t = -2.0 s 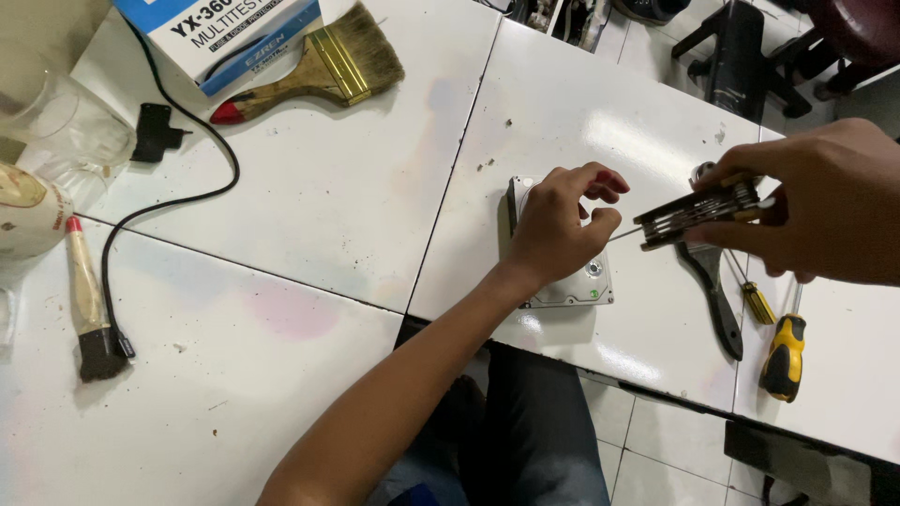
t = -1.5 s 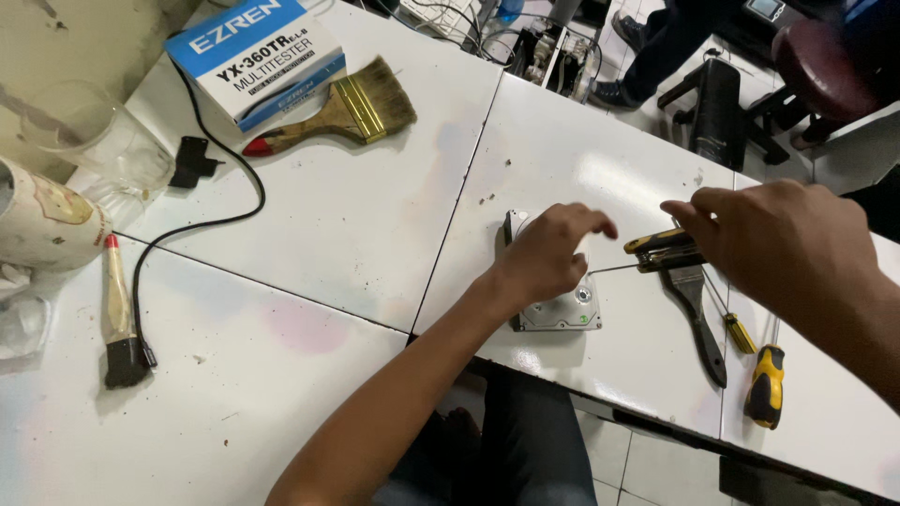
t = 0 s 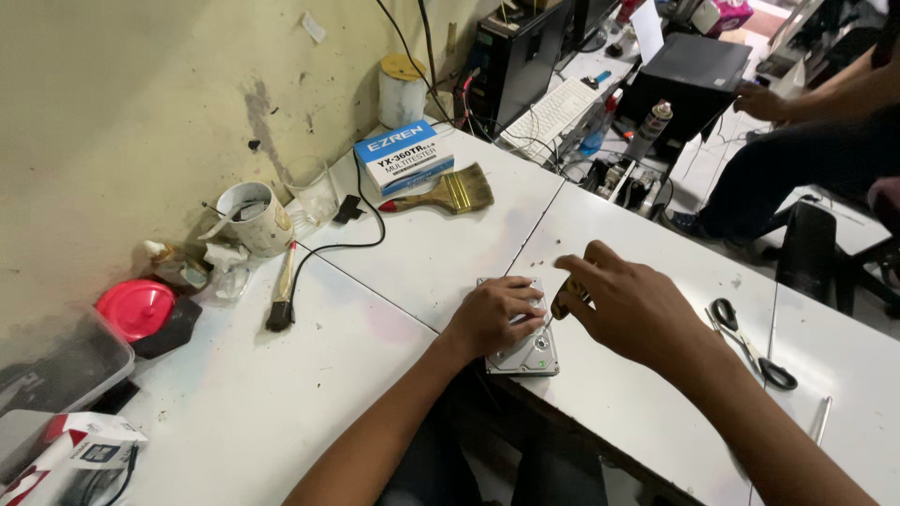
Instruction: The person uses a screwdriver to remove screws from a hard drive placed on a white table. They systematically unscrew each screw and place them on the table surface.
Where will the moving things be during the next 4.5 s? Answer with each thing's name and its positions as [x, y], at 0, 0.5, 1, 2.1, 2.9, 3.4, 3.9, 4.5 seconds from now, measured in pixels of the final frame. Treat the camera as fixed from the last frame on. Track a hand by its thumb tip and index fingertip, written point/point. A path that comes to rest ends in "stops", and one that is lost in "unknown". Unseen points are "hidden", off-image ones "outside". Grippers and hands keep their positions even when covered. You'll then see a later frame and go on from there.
right hand: [562, 295]/[566, 273] [582, 313]/[567, 295] [563, 281]/[579, 274] [584, 320]/[550, 302] [558, 280]/[598, 261] [582, 296]/[576, 281] [568, 285]/[614, 277] [569, 294]/[588, 284]

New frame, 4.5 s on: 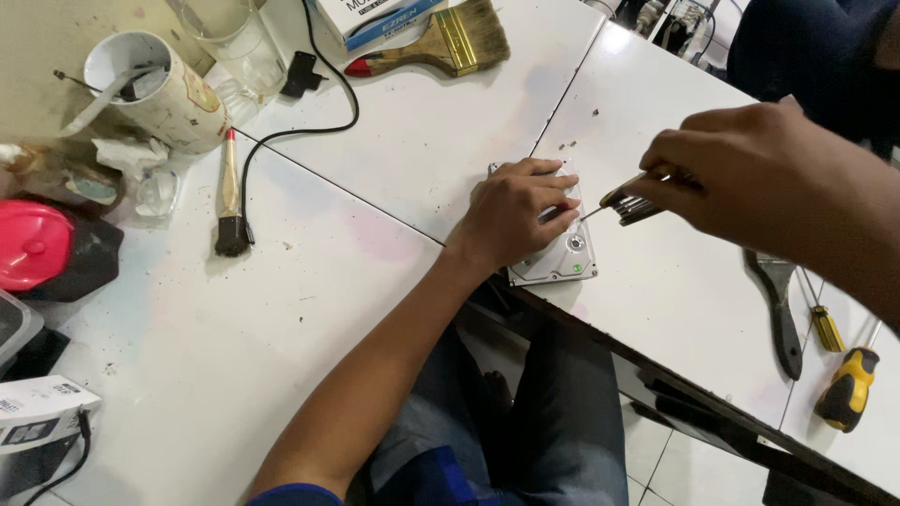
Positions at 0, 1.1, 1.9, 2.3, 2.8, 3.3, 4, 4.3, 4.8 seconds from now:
yellow and black folding screwdriver set: [650, 195] [649, 192] [661, 219] [642, 182] [647, 188] [661, 183] [669, 185] stops
right hand: [632, 189]/[658, 172] [695, 218]/[639, 183] [685, 267]/[650, 190] [637, 151]/[688, 158] [623, 201]/[686, 173] [648, 200]/[656, 171] [650, 198]/[668, 173] [648, 198]/[668, 167] [654, 196]/[676, 164]

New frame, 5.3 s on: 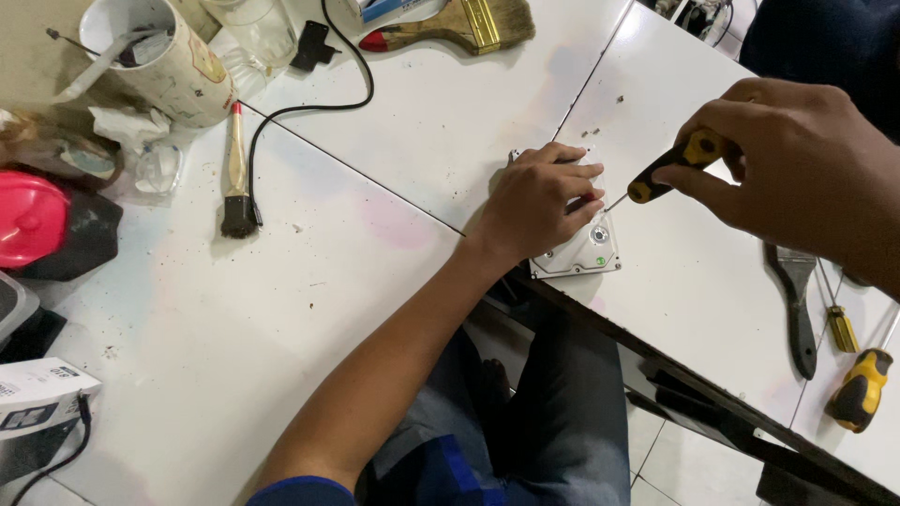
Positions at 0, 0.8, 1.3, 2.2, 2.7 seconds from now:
yellow and black folding screwdriver set: [679, 163] [694, 170] [672, 171] [687, 177] [709, 168]
right hand: [658, 179]/[695, 154] [680, 169]/[706, 135] [659, 148]/[680, 101] [675, 172]/[699, 153] [715, 133]/[727, 146]

